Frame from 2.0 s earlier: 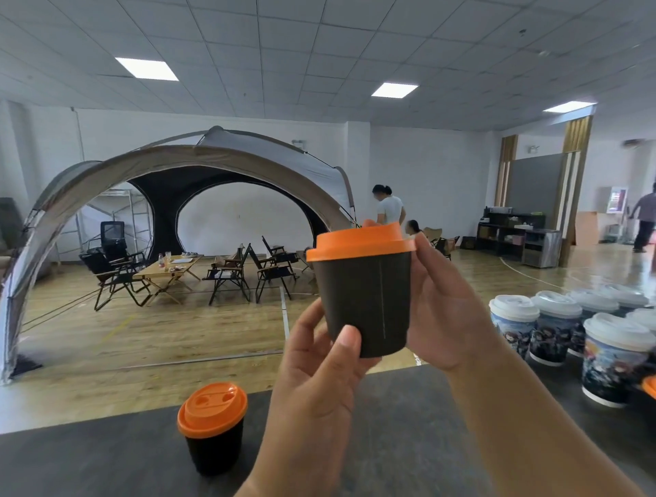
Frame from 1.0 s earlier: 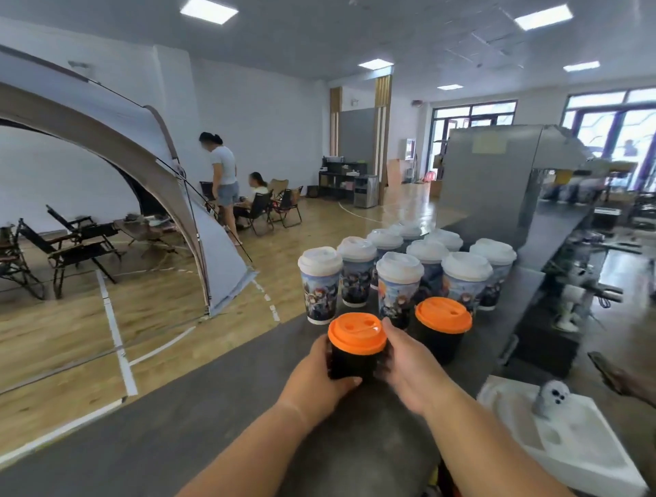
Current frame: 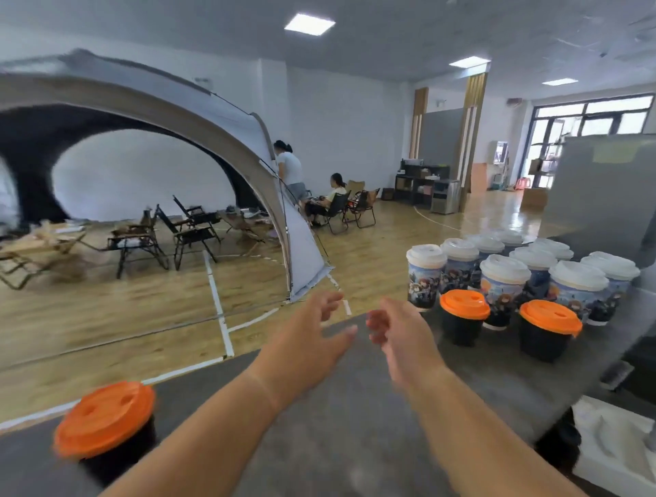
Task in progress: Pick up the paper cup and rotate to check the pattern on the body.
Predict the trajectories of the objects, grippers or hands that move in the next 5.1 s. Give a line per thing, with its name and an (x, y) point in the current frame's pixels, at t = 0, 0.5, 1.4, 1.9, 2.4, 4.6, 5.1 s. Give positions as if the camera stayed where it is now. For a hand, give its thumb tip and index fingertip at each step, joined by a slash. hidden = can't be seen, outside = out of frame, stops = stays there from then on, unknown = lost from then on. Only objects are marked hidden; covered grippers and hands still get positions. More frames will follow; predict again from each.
black paper cup with orange lid: (109, 432) (109, 432) (118, 435) (119, 433) (109, 434) (111, 451) (111, 456)
left hand: (358, 326)/(345, 287) (19, 423)/(30, 379) (79, 407)/(85, 397) (75, 411)/(95, 386) (72, 409)/(94, 387) (77, 412)/(110, 408) (83, 423)/(95, 414)
right hand: (382, 304)/(377, 308) (123, 355)/(135, 345) (120, 383)/(133, 386) (152, 380)/(136, 386) (133, 401)/(153, 378) (121, 391)/(117, 398) (127, 406)/(115, 404)

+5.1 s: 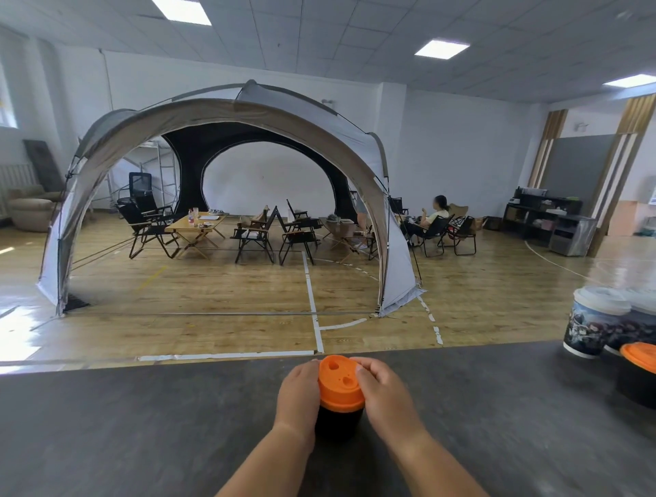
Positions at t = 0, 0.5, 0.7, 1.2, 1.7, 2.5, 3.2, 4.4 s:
black paper cup with orange lid: (339, 396) (339, 396) (339, 398) (338, 399) (366, 335) (392, 229) (429, 201) (488, 177)
left hand: (320, 365)/(319, 362) (324, 368)/(329, 362) (323, 359)/(330, 360) (322, 362)/(328, 366) (323, 300)/(350, 316) (385, 260)/(356, 231) (386, 266)/(403, 245) (383, 249)/(384, 240)
right hand: (356, 362)/(346, 358) (356, 368)/(360, 360) (364, 363)/(356, 353) (358, 368)/(360, 347) (391, 285)/(366, 290) (435, 165)/(397, 177) (482, 150)/(403, 170) (496, 138)/(429, 145)

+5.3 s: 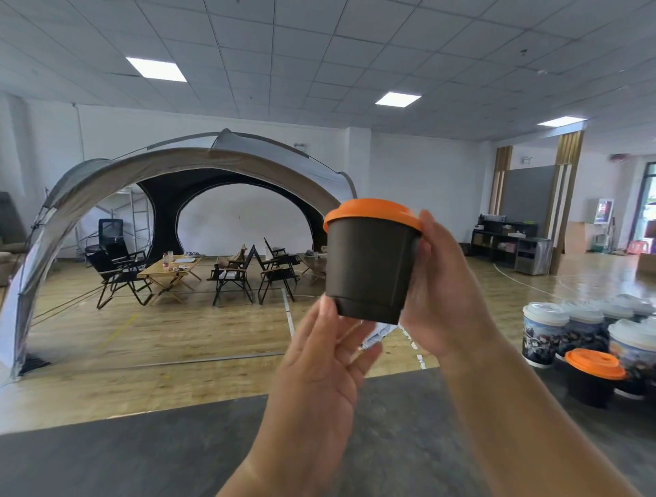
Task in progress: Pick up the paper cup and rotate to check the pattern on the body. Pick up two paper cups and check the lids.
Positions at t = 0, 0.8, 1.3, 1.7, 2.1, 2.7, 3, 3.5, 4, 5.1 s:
black paper cup with orange lid: (370, 260) (451, 270) (571, 333) outside outside (648, 404) hidden hidden hidden hidden
black paper cup with orange lid and white lettering: hidden hidden hidden hidden hidden hidden outside outside outside (216, 438)
black paper cup with orange lid: hidden hidden hidden hidden hidden hidden outside outside outside (111, 453)
left hand: (342, 301)/(360, 294) (408, 311)/(402, 297) (542, 375)/(507, 329) outside/(620, 396) outside/(632, 399) (431, 392)/(417, 366) (59, 420)/(67, 384) outside outside (128, 451)/(124, 406)
right hand: (412, 211)/(366, 215) (467, 221)/(413, 227) (576, 313)/(534, 318) outside/(637, 392) outside (481, 376)/(474, 372) (134, 396)/(126, 387) outside outside (181, 449)/(226, 381)

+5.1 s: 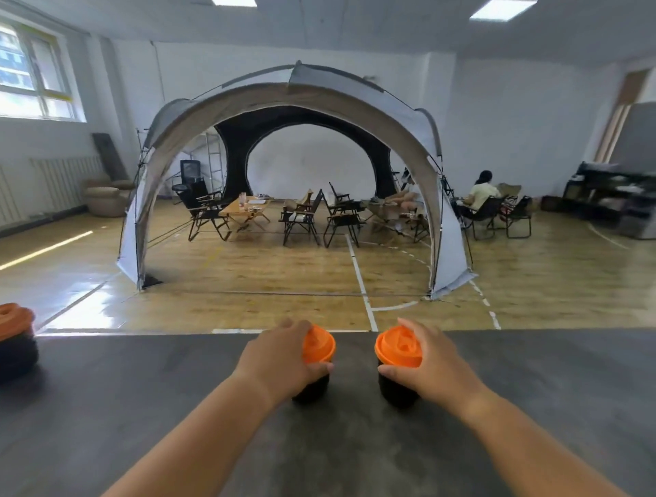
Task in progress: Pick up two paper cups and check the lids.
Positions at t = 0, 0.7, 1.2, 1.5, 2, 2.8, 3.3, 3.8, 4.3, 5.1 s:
black paper cup with orange lid and white lettering: (400, 365) (408, 363) (407, 365) (407, 365) (407, 365) (403, 367) (408, 366) (410, 371) (406, 375) (474, 207)
left hand: (335, 364)/(315, 325) (388, 331)/(389, 319) (390, 336)/(401, 330) (390, 335)/(395, 327) (391, 331)/(398, 329) (373, 338)/(386, 334) (388, 344)/(394, 341) (381, 342)/(397, 351) (391, 339)/(407, 345) (432, 211)/(459, 223)
right hand: (376, 369)/(397, 315) (421, 324)/(407, 331) (410, 328)/(402, 336) (429, 334)/(413, 334) (422, 344)/(424, 329) (415, 345)/(410, 336) (412, 345)/(419, 336) (420, 345)/(426, 335) (425, 343)/(416, 333) (489, 149)/(506, 172)

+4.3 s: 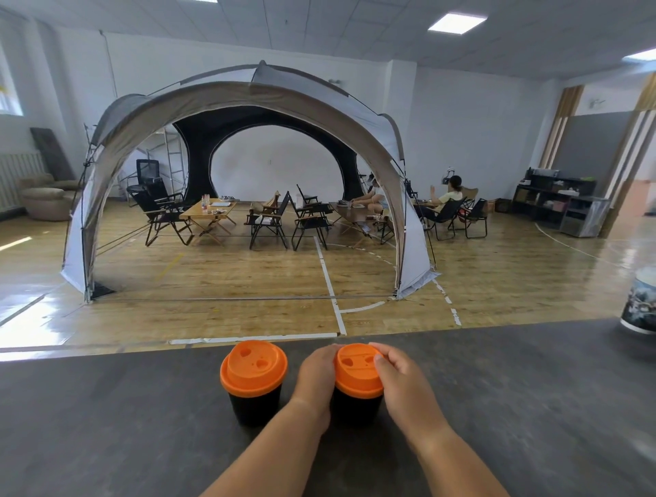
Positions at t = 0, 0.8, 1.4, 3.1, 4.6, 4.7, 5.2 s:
black paper cup with orange lid and white lettering: (358, 383) (407, 216) (401, 221) (422, 186) (516, 211) (501, 213) (451, 219)
left hand: (343, 347)/(359, 353) (365, 220)/(395, 231) (427, 254)/(375, 216) (446, 241)/(436, 237) (560, 256)/(577, 243) (543, 262)/(532, 246) (416, 235)/(416, 233)
right hand: (375, 350)/(368, 340) (423, 156)/(437, 180) (464, 133)/(422, 141) (490, 105)/(407, 139) (584, 134)/(449, 176) (549, 146)/(437, 180) (514, 140)/(437, 158)

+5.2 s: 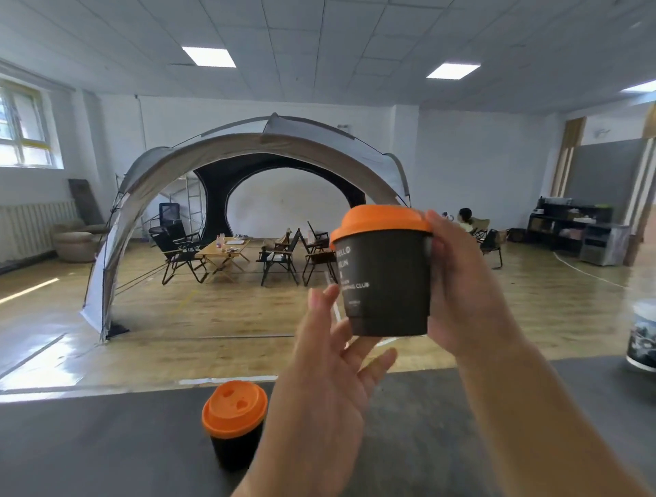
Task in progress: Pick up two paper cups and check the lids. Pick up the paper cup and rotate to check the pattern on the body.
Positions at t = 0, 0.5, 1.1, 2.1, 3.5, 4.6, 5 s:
black paper cup with orange lid and white lettering: (382, 271) (414, 268) (605, 376) (618, 349) stops
black paper cup with orange lid: (235, 423) (235, 423) hidden hidden (391, 403) (397, 408) (398, 409)
left hand: (335, 289)/(356, 282) (410, 321)/(391, 277) (636, 407)/(587, 360) (574, 379)/(525, 350) (369, 375)/(374, 367) (379, 386)/(386, 377) (379, 387)/(388, 378)
right hand: (417, 208)/(372, 218) (445, 224)/(397, 236) (627, 367)/(603, 358) (615, 370)/(607, 366) (401, 378)/(399, 364) (401, 372)/(388, 378) (417, 372)/(399, 373)

